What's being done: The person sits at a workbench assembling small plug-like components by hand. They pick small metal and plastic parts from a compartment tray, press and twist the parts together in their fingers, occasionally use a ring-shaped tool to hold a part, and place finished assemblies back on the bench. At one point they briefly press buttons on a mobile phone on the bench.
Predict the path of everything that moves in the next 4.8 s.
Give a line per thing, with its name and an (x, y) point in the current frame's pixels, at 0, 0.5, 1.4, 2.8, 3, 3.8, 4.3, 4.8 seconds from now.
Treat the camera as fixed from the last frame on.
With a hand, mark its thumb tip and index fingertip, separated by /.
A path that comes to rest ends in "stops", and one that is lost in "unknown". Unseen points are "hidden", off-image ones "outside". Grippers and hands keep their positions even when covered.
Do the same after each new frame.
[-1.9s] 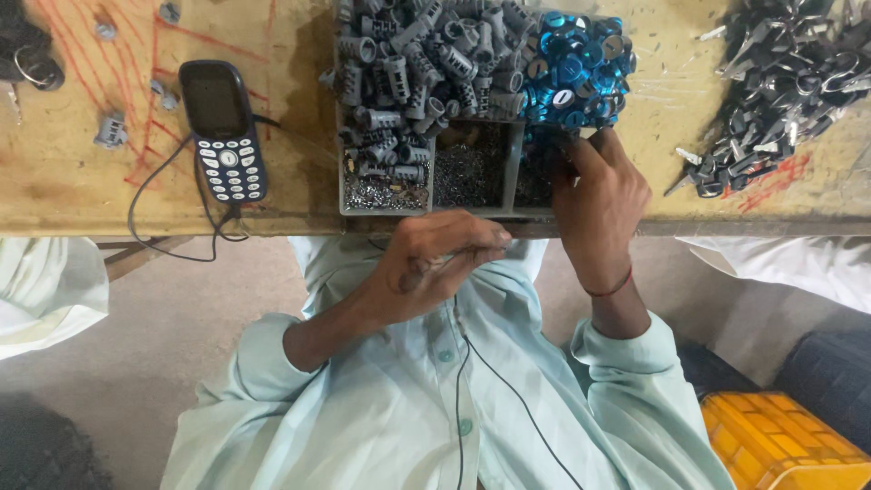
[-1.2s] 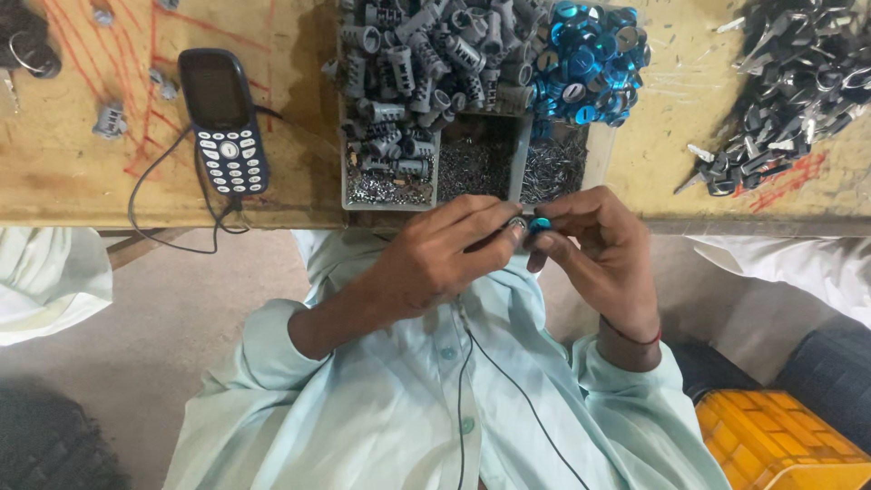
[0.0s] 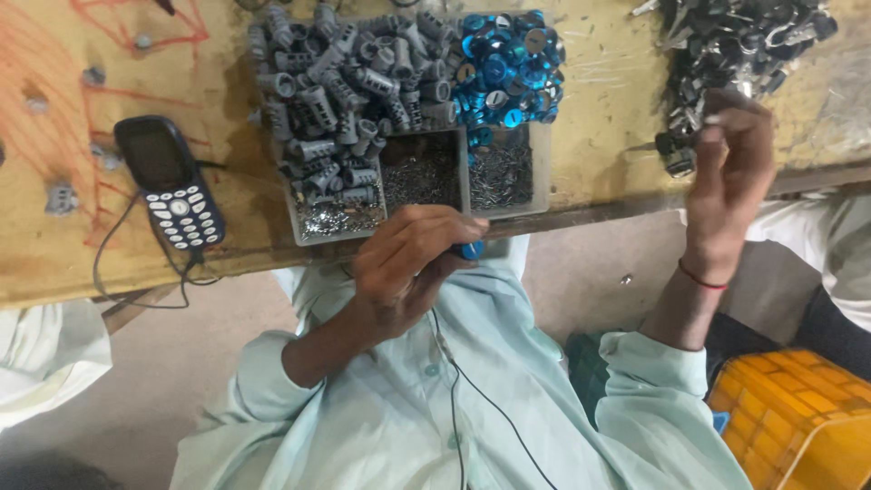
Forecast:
grey lock cylinder: (457, 250) hidden hidden (472, 252) (495, 226) (610, 102) stops
blue lock cap: (471, 249) (477, 250) hidden (488, 249) (508, 226) (602, 115) stops
black-headed keys on a ring: (717, 106) (650, 152) (506, 250) (495, 218) (513, 205) (592, 145) stops
left hand: (475, 254)/(470, 230) (457, 260)/(464, 237) (468, 264)/(473, 227) (478, 269)/(469, 238) (447, 286)/(451, 261) (355, 241)/(351, 221) (345, 266)/(356, 220) (366, 244)/(355, 235)
right hand: (699, 134)/(701, 135) (508, 252)/(487, 204) (481, 296)/(503, 178) (469, 247)/(559, 210) (459, 281)/(453, 228) (545, 179)/(541, 162) (434, 203)/(437, 191) (447, 195)/(449, 183)

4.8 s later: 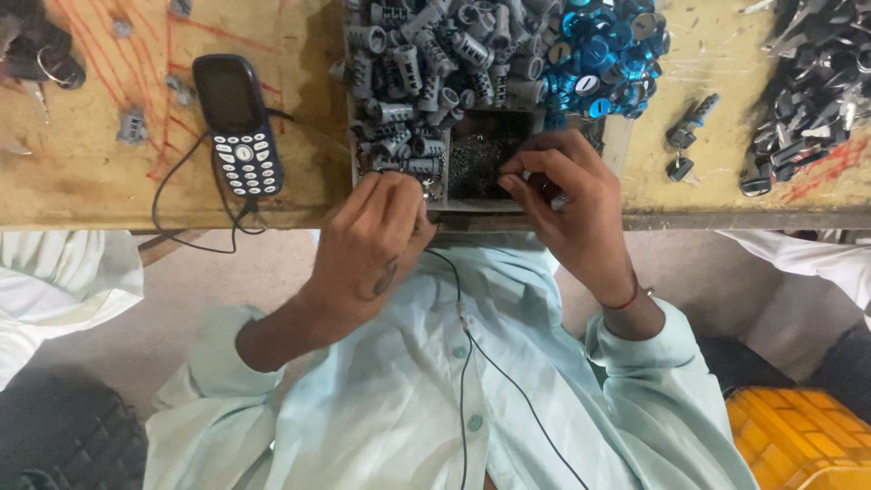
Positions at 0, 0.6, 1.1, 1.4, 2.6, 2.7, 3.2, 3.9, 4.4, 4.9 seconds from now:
grey lock cylinder: hidden (504, 207) (511, 215) (508, 225) (525, 243) (527, 245) (524, 244) (498, 250) (505, 242) (504, 234)
left hand: (420, 220)/(414, 208) (493, 216)/(496, 202) (502, 219)/(515, 201) (500, 227)/(505, 207) (523, 240)/(533, 225) (520, 242)/(530, 228) (514, 240)/(522, 227) (494, 256)/(502, 241) (492, 248)/(499, 241) (499, 239)/(489, 241)
right hand: (509, 181)/(515, 169) (532, 201)/(526, 200) (528, 207)/(517, 205) (526, 222)/(536, 208) (533, 231)/(551, 222) (535, 236)/(554, 228) (536, 245)/(545, 229) (517, 253)/(516, 232) (538, 202)/(536, 169) (528, 217)/(519, 211)

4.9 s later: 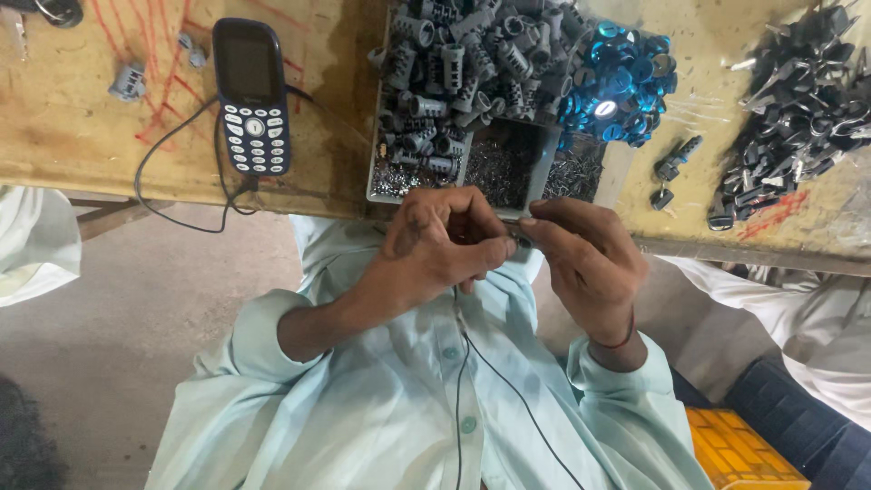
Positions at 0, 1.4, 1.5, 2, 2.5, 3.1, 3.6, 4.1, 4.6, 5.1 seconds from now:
grey lock cylinder: (690, 146) (690, 146) (690, 146) (690, 146) (690, 146) (690, 146) (690, 146) (573, 231) (520, 210) hidden
black-headed keys on a ring: (664, 184) (664, 184) (664, 184) (664, 184) (664, 184) (664, 184) (672, 180) (557, 247) (535, 256) hidden
grey lock cylinder: (513, 241) (513, 250) (514, 249) (521, 244) (516, 255) (520, 267) (524, 261) (529, 261) hidden hidden
blue lock cap: hidden hidden hidden (587, 218) (522, 256) (533, 270) (537, 261) hidden hidden hidden
left hand: (508, 245)/(496, 247) (506, 265)/(510, 247) (515, 269)/(521, 254) (497, 265)/(517, 252) (503, 274)/(508, 260) (531, 279)/(542, 252) (528, 277)/(544, 246) (520, 263)/(533, 243) (515, 288)/(520, 266) (405, 212)/(413, 195)
right hand: (535, 228)/(531, 220) (565, 173)/(576, 165) (561, 162)/(575, 155) (584, 224)/(597, 211) (530, 260)/(539, 241) (682, 216)/(714, 208) (667, 207)/(692, 184) (536, 262)/(589, 262) (510, 293)/(550, 250) (511, 196)/(522, 183)

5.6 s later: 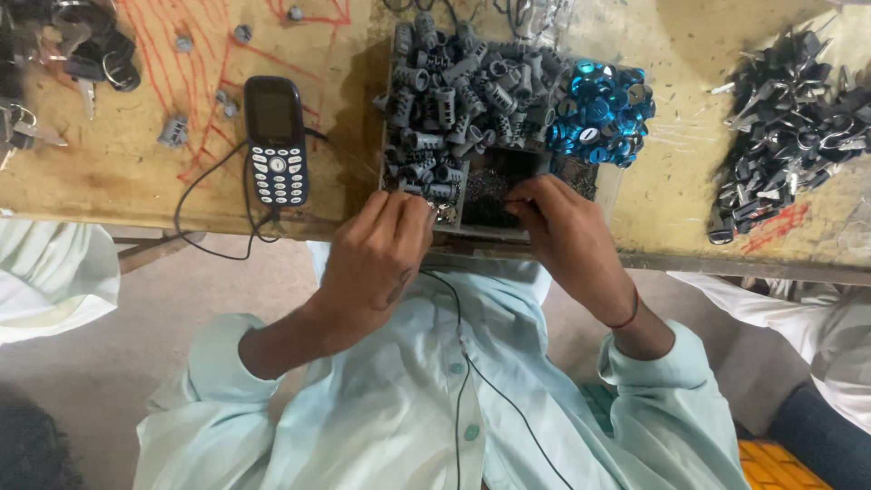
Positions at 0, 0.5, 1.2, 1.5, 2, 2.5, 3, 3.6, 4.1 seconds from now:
grey lock cylinder: hidden hidden hidden (521, 244) (514, 248) (519, 246) (521, 257) (511, 271) (509, 264)
left hand: (417, 229)/(414, 226) (467, 238)/(460, 227) (512, 238)/(517, 222) (517, 243)/(514, 230) (512, 249)/(518, 239) (514, 245)/(520, 236) (512, 251)/(520, 242) (503, 281)/(507, 272) (500, 271)/(504, 262)
right hand: (518, 207)/(519, 199) (532, 211)/(531, 209) (528, 231)/(520, 234) (530, 239)/(552, 215) (571, 221)/(581, 210) (567, 221)/(575, 209) (528, 260)/(541, 248) (523, 289)/(532, 271) (556, 182)/(571, 168)

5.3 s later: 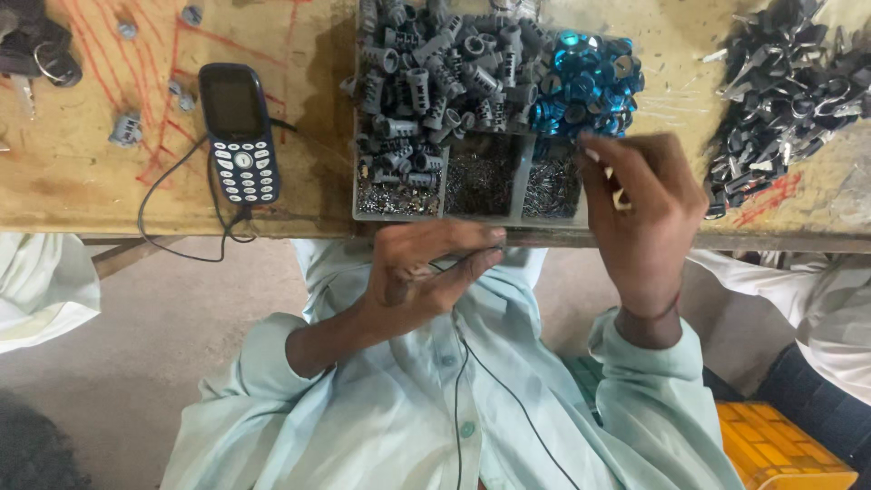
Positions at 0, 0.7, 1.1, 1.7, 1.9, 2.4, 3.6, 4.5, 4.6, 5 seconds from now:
grey lock cylinder: (498, 246) (521, 236) (516, 236) (488, 227) (480, 224) hidden (630, 137) stops
blue lock cap: hidden (540, 241) (524, 234) (498, 259) (491, 225) (527, 226) (632, 151) stops
black-headed keys on a ring: hidden hidden hidden hidden hidden (549, 220) (638, 175) stops
left hand: (493, 259)/(497, 241) (501, 258)/(513, 246) (509, 257)/(507, 250) (499, 258)/(521, 238) (495, 233)/(513, 211) (504, 239)/(535, 203) (397, 227)/(407, 211) (414, 221)/(401, 212) (425, 218)/(414, 210) (463, 212)/(469, 193)
right hand: (572, 163)/(581, 142) (560, 242)/(552, 221) (543, 237)/(545, 222) (633, 162)/(629, 148) (739, 70)/(748, 49) (574, 227)/(562, 198) (513, 204)/(513, 189) (485, 195)/(481, 184) (491, 193)/(489, 183) (519, 196)/(515, 193)

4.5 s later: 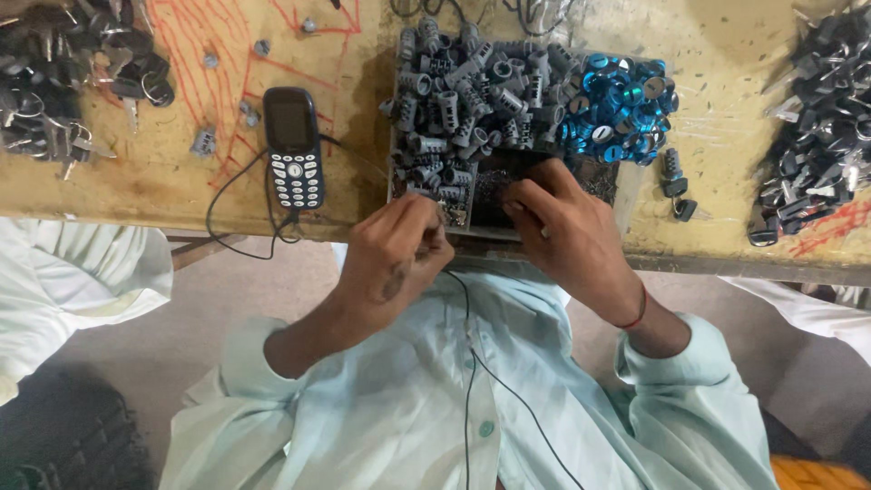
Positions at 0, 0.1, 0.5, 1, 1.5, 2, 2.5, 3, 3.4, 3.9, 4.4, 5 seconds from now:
grey lock cylinder: hidden hidden hidden (525, 225) (517, 227) (511, 224) (511, 222) (508, 222) (506, 226) (510, 227) (516, 234) hidden
left hand: (443, 234)/(430, 225) (453, 232)/(442, 224) (490, 228)/(496, 210) (514, 222)/(520, 208) (505, 222)/(514, 214) (503, 216)/(509, 204) (506, 215)/(509, 204) (502, 213)/(506, 204) (497, 220)/(504, 207) (497, 222)/(506, 206) (507, 238)/(513, 223) (506, 249)/(507, 239)
right hand: (514, 212)/(510, 201) (520, 211)/(518, 200) (549, 215)/(545, 212) (541, 219)/(536, 218) (538, 218)/(534, 215) (531, 221)/(531, 212) (525, 222)/(530, 214) (526, 218)/(530, 200) (533, 207)/(536, 196) (526, 222)/(523, 217) (524, 229)/(529, 206) (596, 207)/(597, 200)

